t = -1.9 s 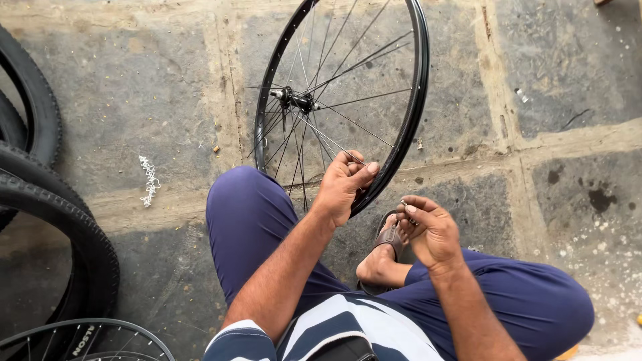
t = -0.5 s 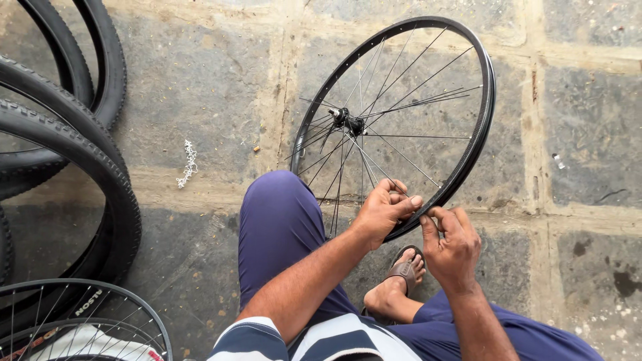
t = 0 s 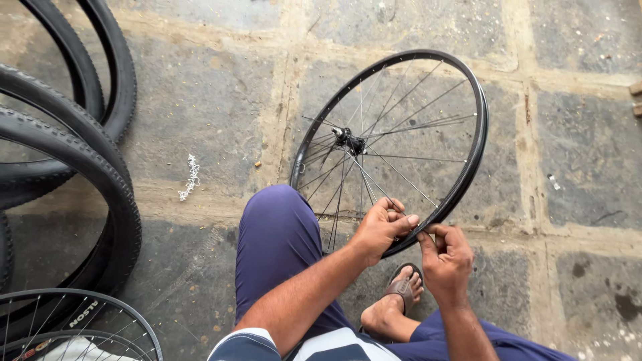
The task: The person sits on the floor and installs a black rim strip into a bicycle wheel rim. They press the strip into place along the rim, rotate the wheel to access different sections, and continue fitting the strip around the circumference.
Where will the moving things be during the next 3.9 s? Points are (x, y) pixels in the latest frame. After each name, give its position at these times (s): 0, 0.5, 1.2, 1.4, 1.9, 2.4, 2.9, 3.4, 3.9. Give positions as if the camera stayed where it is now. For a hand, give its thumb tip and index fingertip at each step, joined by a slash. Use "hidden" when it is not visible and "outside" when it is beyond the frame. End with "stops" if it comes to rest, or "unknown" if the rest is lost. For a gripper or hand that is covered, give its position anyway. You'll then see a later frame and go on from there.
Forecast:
black spoked bicycle wheel: (387, 157) (387, 159) (390, 156) (386, 151) (387, 146) (388, 148) (379, 149) (374, 151) (367, 154)
left hand: (415, 219)/(403, 209) (413, 219)/(403, 211) (417, 216)/(409, 209) (409, 208)/(403, 206) (412, 209)/(411, 210) (413, 210)/(417, 210) (400, 209)/(406, 203) (402, 216)/(402, 208) (393, 217)/(397, 216)
right hand: (421, 232)/(427, 229) (419, 237)/(427, 233) (428, 230)/(435, 216) (424, 219)/(430, 196) (420, 222)/(428, 185) (421, 224)/(430, 185) (415, 217)/(417, 207) (406, 220)/(415, 213) (409, 210)/(414, 180)

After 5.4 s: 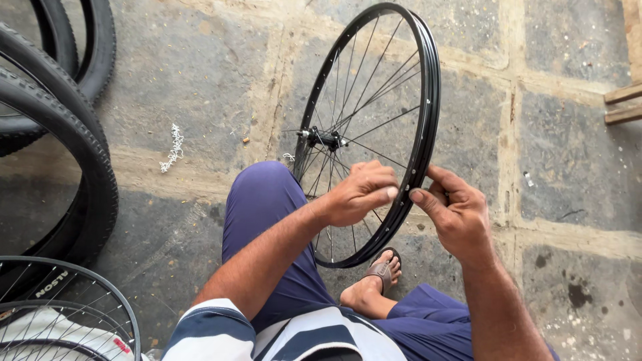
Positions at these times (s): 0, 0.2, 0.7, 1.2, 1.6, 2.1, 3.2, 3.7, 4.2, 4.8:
black spoked bicycle wheel: (366, 136) (365, 137) (366, 137) (365, 141) (370, 136) (376, 129) (384, 126) (385, 127) (383, 130) (388, 133)
left hand: (397, 193)/(402, 193) (398, 203)/(398, 170) (371, 194)/(356, 187) (362, 204)/(361, 203) (380, 196)/(382, 197) (400, 178)/(398, 178) (405, 184)/(401, 180) (401, 192)/(397, 178) (403, 193)/(396, 178) (406, 201)/(401, 185)
right hand: (414, 193)/(421, 167) (413, 193)/(419, 166) (415, 191)/(422, 166) (413, 185)/(418, 158) (431, 189)/(438, 179) (416, 245)/(410, 235) (420, 202)/(425, 194) (418, 205)/(423, 196) (432, 183)/(439, 176) (441, 189)/(446, 183)

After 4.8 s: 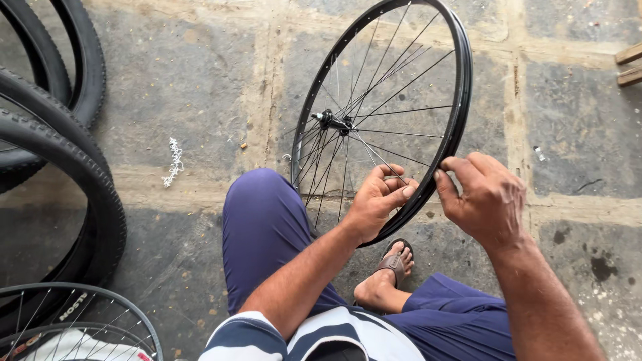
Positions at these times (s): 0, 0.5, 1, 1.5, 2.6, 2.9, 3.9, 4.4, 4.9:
black spoked bicycle wheel: (380, 120) (380, 119) (379, 124) (378, 125) (389, 144) (392, 146) (405, 135) (408, 132) (405, 129)
left hand: (406, 188)/(401, 172) (408, 187)/(403, 172) (405, 193)/(399, 174) (405, 193)/(397, 173) (408, 203)/(398, 181) (411, 203)/(401, 181) (430, 210)/(419, 192) (362, 164)/(351, 157) (360, 168)/(355, 144)
right hand: (440, 173)/(445, 166) (432, 125)/(442, 118) (431, 129)/(440, 117) (429, 131)/(440, 116) (438, 143)/(443, 145) (440, 144)/(442, 148) (462, 163)/(473, 150) (468, 157)/(479, 144) (476, 151)/(484, 140)

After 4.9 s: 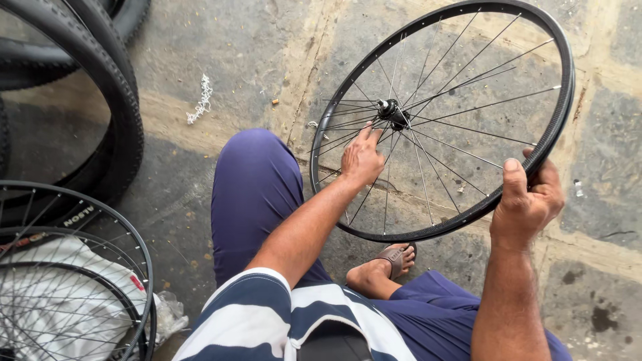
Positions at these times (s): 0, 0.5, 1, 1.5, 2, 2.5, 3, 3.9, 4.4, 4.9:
black spoked bicycle wheel: (440, 120) (437, 116) (439, 119) (440, 119) (446, 123) (439, 121) (417, 103) (409, 109) (410, 107) (397, 108)
left hand: (379, 151)/(381, 125) (385, 137)/(380, 113) (385, 129)/(378, 112) (376, 111)/(371, 116) (378, 148)/(373, 143) (390, 191)/(381, 172) (403, 172)/(404, 174) (410, 165)/(409, 166) (409, 165)/(409, 166) (405, 164)/(403, 163)
right hand: (512, 162)/(525, 152) (501, 158)/(516, 147) (504, 163)/(517, 152) (500, 161)/(512, 150) (511, 155)/(522, 146) (498, 142)/(512, 134) (470, 175)/(477, 160) (448, 222)/(450, 212) (434, 198)/(440, 190) (419, 195)/(432, 178)

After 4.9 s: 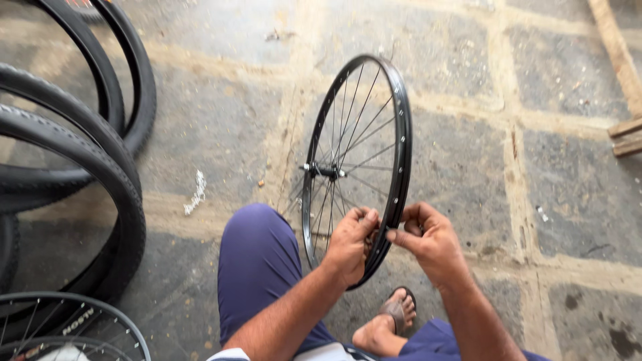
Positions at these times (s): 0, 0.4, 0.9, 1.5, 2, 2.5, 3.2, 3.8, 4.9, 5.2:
black spoked bicycle wheel: (356, 172) (355, 177) (352, 177) (354, 176) (353, 176) (360, 172) (363, 170) (365, 171) (361, 160) (363, 163)
left hand: (372, 214)/(372, 214) (374, 217)/(369, 208) (369, 217)/(364, 204) (370, 213)/(363, 202) (368, 212)/(362, 200) (377, 217)/(370, 205) (375, 222)/(371, 205) (375, 220)/(370, 203) (372, 231)/(371, 225) (378, 222)/(376, 217)
right hand: (389, 237)/(396, 221) (384, 233)/(392, 217) (427, 235)/(430, 221) (599, 304)/(591, 282) (592, 283)/(575, 262) (381, 204)/(393, 201) (380, 204)/(393, 190) (380, 202)/(393, 188) (393, 169)/(393, 164) (410, 183)/(403, 175)

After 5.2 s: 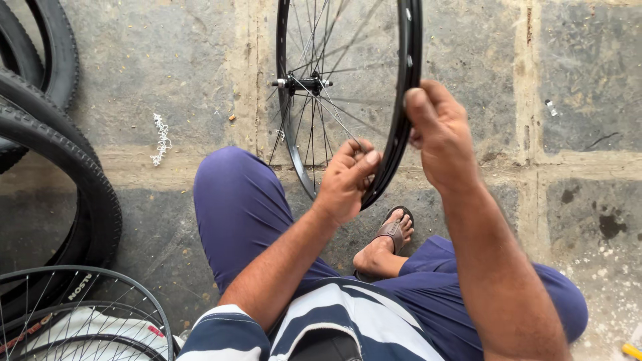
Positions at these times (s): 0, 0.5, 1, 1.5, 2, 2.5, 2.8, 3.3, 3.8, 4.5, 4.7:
left hand: (373, 153)/(370, 146) (379, 126)/(374, 120) (378, 126)/(374, 121) (378, 126)/(376, 118) (386, 128)/(381, 116) (382, 135)/(377, 118) (380, 133)/(374, 117) (380, 135)/(375, 117) (382, 132)/(377, 118) (387, 131)/(382, 118) (390, 134)/(381, 121)
right hand: (412, 100)/(402, 89) (427, 191)/(421, 181) (431, 176)/(428, 166) (399, 145)/(401, 131) (408, 110)/(409, 92) (389, 74)/(397, 72) (385, 75)/(394, 73) (386, 77)/(394, 70) (392, 77)/(400, 72) stops

